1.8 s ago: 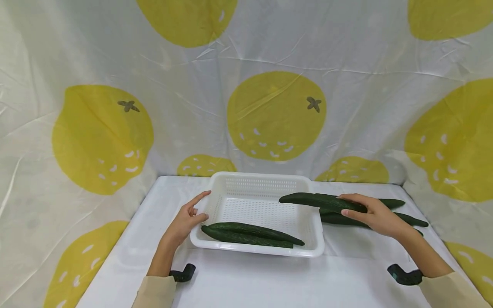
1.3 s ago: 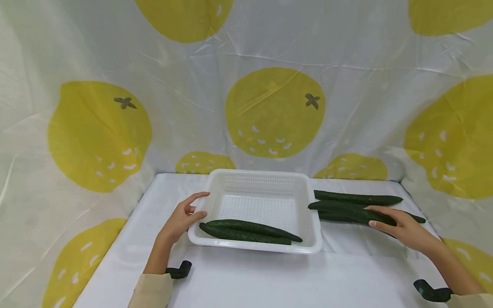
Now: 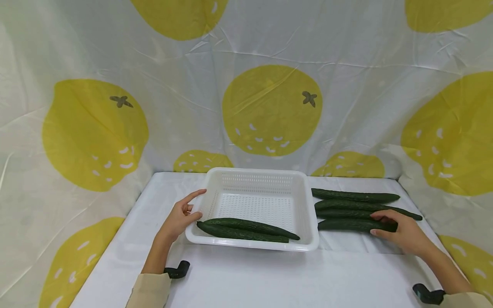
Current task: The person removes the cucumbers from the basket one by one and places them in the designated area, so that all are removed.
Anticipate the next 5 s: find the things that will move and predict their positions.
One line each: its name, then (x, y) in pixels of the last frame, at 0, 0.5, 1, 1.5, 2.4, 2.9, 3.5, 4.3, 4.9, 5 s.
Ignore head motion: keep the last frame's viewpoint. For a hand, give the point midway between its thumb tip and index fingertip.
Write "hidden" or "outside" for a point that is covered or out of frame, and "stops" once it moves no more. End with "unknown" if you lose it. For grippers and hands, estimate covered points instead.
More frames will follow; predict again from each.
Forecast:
thick tapered green cucumber: (251, 226) (251, 226) (251, 226) (251, 226) (251, 226) (250, 226) (249, 223) (250, 217) (251, 207) (253, 206)
right hand: (366, 225) (351, 209) (318, 202) (283, 203) (248, 216) (246, 228) (245, 227) (247, 218) (252, 210) (255, 208)

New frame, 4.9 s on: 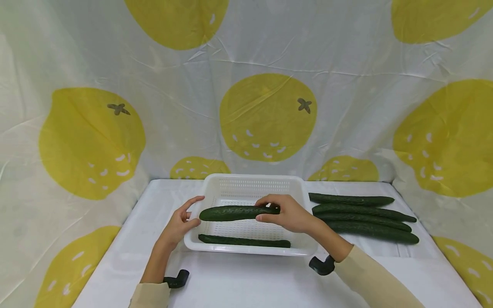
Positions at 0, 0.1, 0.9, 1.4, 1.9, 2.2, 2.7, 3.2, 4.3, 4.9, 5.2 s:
thick tapered green cucumber: (250, 212) (252, 210) (294, 206) (331, 212) (360, 220) (367, 225) (370, 239) (370, 239) (370, 250) stops
right hand: (251, 214) (254, 212) (297, 207) (331, 212) (362, 220) (370, 228) (369, 238) (368, 242) (361, 224) (326, 210) (305, 208)

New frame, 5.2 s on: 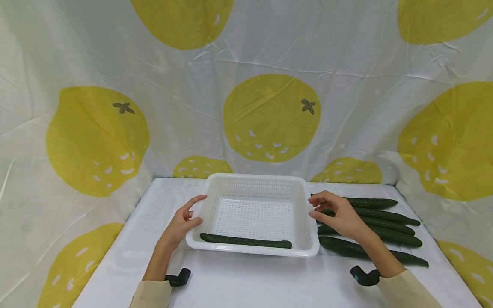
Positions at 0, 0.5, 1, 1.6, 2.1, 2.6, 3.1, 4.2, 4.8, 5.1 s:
slender dark green cucumber: (246, 241) (246, 241) (246, 241) (246, 241) (246, 241) (251, 239) (249, 226) (296, 217) (327, 224) (344, 233)
right hand: (306, 209) (275, 215) (254, 222) (239, 237) (244, 245) (246, 242) (248, 230) (294, 221) (324, 228) (342, 238)

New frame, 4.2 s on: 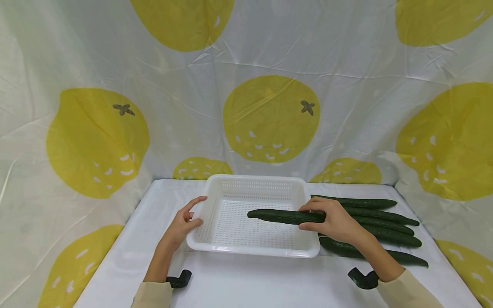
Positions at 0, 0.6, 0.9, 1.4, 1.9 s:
slender dark green cucumber: (296, 217) (327, 225) (344, 234) (371, 252) (371, 256)
right hand: (294, 221) (324, 228) (342, 238) (369, 253) (365, 260)

